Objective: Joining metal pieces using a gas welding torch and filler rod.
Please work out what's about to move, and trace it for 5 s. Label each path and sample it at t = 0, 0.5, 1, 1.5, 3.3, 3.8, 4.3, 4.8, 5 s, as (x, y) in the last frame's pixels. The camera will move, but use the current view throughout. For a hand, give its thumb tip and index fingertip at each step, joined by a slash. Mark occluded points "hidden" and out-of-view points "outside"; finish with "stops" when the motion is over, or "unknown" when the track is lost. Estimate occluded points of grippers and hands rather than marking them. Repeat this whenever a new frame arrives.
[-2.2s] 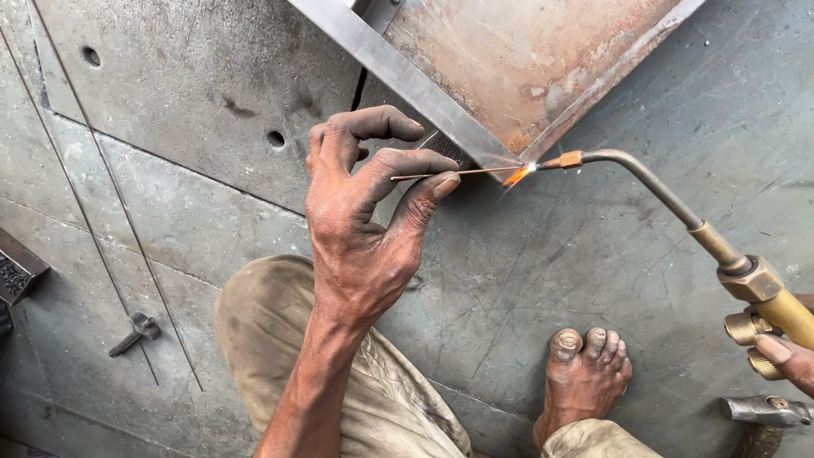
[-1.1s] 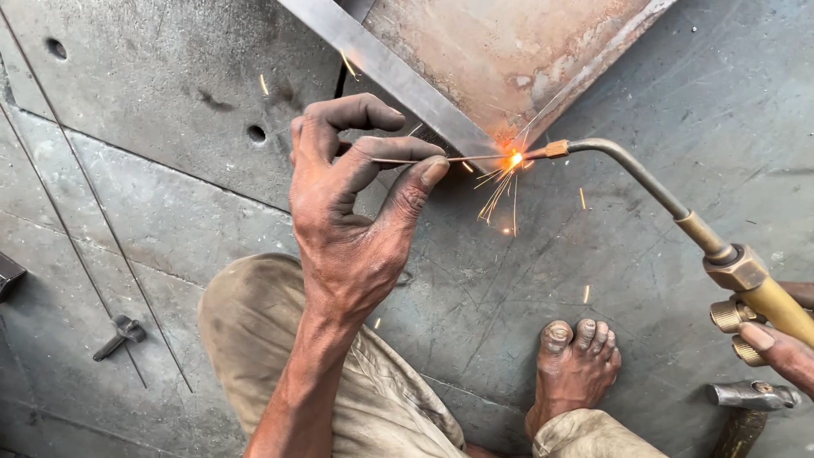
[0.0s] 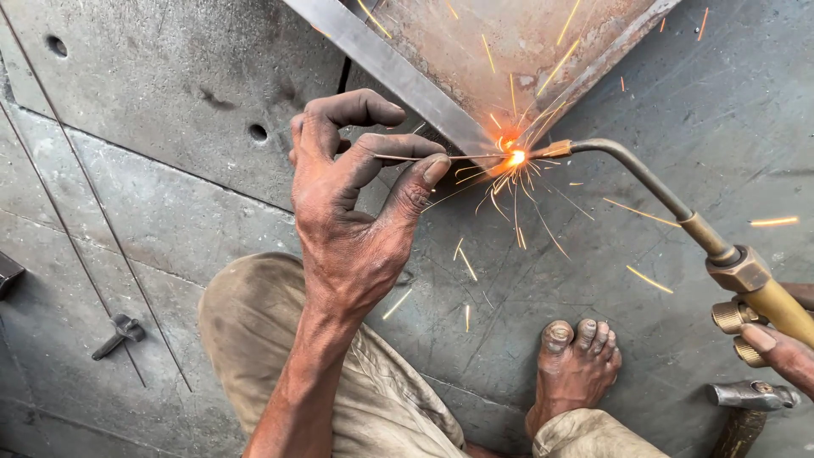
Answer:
brass gas welding torch: (739, 270) (738, 267) (740, 269) (741, 269) (737, 264) (779, 248) (668, 273) (664, 269) (661, 268)
short thin filler rod: (445, 158) (443, 158) (446, 156) (444, 156) (441, 166) (481, 317) (492, 247) (490, 230) (490, 228)
left hand: (446, 169)/(428, 154) (443, 169)/(428, 156) (446, 169)/(428, 153) (445, 170)/(428, 155) (441, 178)/(425, 162) (474, 331)/(455, 337) (486, 270)/(481, 269) (484, 258)/(480, 254) (484, 256)/(480, 254)
right hand: (736, 328)/(737, 341) (736, 325)/(731, 330) (742, 331)/(733, 319) (743, 328)/(733, 327) (739, 326)/(737, 315) (763, 337)/(750, 330) (664, 336)/(657, 321) (660, 331)/(656, 321) (656, 327)/(656, 322)

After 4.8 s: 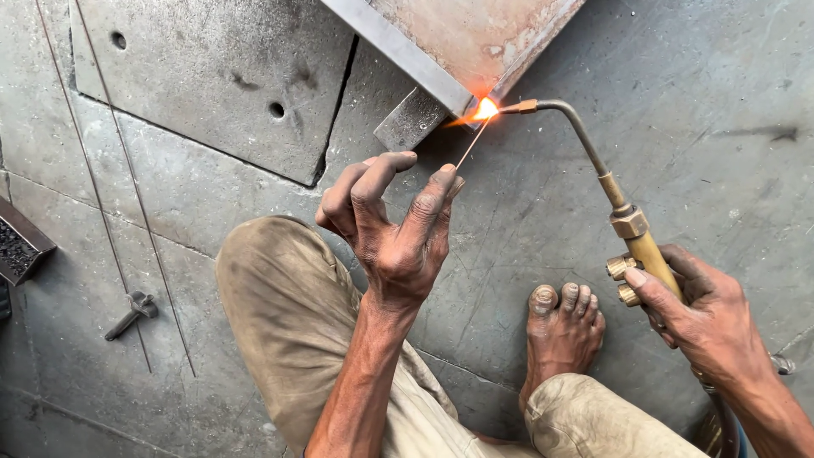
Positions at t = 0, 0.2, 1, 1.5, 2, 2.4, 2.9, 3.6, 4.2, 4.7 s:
left hand: (461, 187)/(455, 173) (461, 184)/(455, 173) (457, 182)/(453, 171) (457, 184)/(455, 174) (451, 187)/(457, 178) (451, 181)/(452, 175) (451, 182)/(452, 172) stops
right hand: (629, 274)/(629, 273) (626, 272)/(630, 275) (629, 271)/(632, 276) (630, 271)/(631, 271) (631, 272)/(630, 268) (617, 282)/(635, 281) (620, 278)/(635, 279) (622, 278)/(635, 280) (621, 284)/(641, 287) (620, 284)/(641, 294)

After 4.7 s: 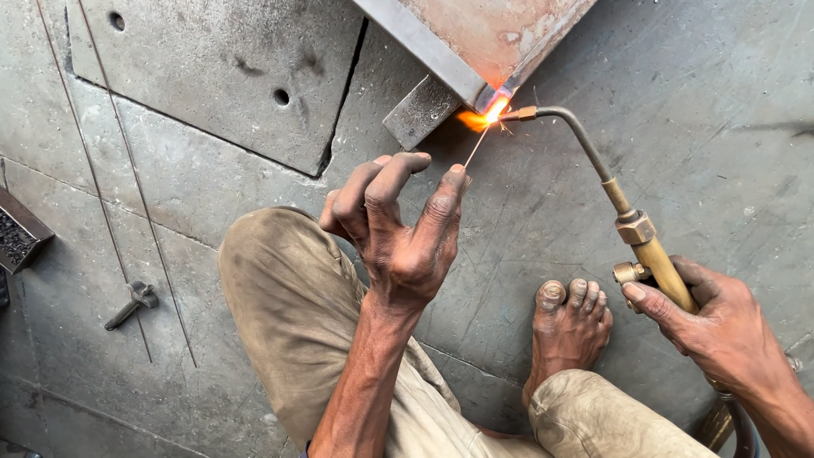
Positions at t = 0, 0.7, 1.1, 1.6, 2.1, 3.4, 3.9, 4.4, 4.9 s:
brass gas welding torch: (635, 228) (635, 226) (639, 227) (636, 228) (638, 226) (640, 229) (733, 190) (650, 230) (666, 224)
short thin filler rod: (469, 159) (470, 159) (469, 160) (468, 162) (469, 159) (473, 161) (456, 147) (530, 115) (531, 107)
left hand: (457, 186)/(466, 176) (456, 189)/(467, 176) (451, 191)/(467, 175) (453, 194)/(466, 178) (452, 188)/(465, 174) (459, 189)/(472, 173) (427, 160)/(438, 175) (525, 150)/(528, 139) (526, 141)/(531, 124)
right hand: (626, 286)/(645, 295) (627, 285)/(646, 291) (633, 288)/(648, 291) (628, 287)/(645, 293) (634, 291)/(649, 290) (638, 293)/(651, 290) (733, 279)/(719, 272) (612, 309)/(650, 289) (624, 306)/(667, 295)

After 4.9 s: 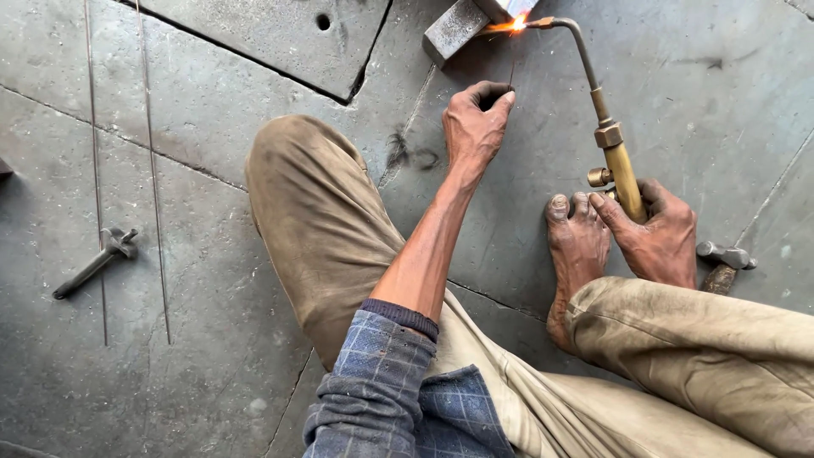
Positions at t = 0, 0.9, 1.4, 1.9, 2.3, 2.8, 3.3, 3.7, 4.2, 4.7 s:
right hand: (597, 200)/(619, 197) (600, 191)/(626, 191) (604, 190)/(628, 188) (602, 190)/(626, 186) (603, 192)/(615, 188) (595, 194)/(603, 189) stops

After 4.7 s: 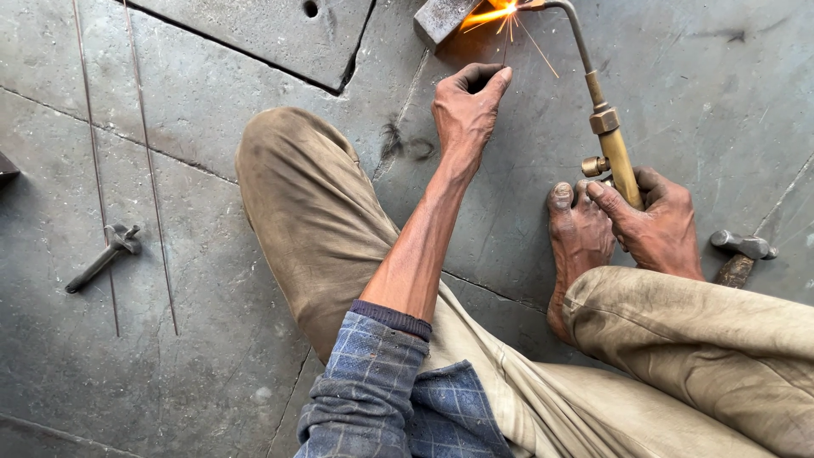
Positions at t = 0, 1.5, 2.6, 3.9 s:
brass gas welding torch: (604, 121) (601, 125) (596, 125) (586, 134)
short thin filler rod: (505, 50) (502, 54) (497, 52) (476, 42)
left hand: (506, 73)/(504, 71) (497, 73)/(495, 72) (495, 74)/(493, 74) (479, 56)/(467, 48)
right hand: (592, 188)/(610, 182) (591, 192)/(609, 183) (586, 192)/(608, 186) (584, 198)/(588, 191)

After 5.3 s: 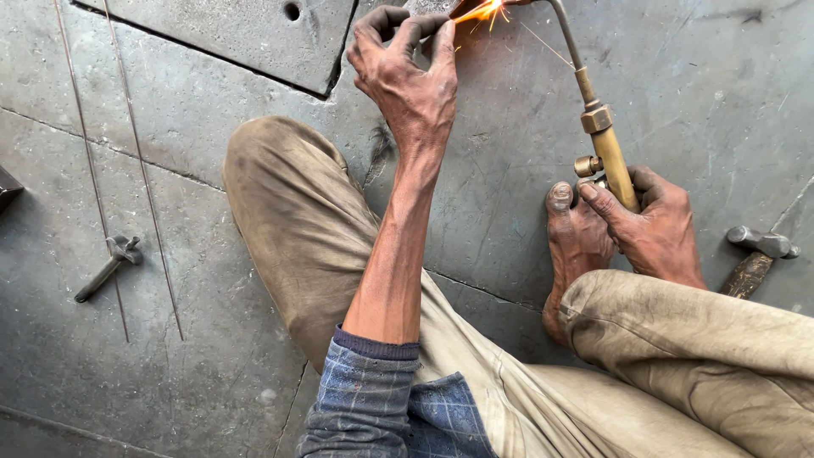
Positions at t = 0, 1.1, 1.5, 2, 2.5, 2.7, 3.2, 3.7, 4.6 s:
brass gas welding torch: (595, 120) (625, 112) (627, 111) (617, 113) stops
short thin filler rod: (455, 20) (483, 53) (482, 53) (483, 50) (478, 50) stops
left hand: (455, 29)/(446, 23) (473, 75)/(473, 75) (473, 77)/(474, 77) (474, 75)/(476, 75) (468, 75)/(469, 71) stops
right hand: (586, 190)/(606, 179) (608, 175)/(635, 167) (617, 165)/(632, 155) (613, 165)/(626, 154) stops

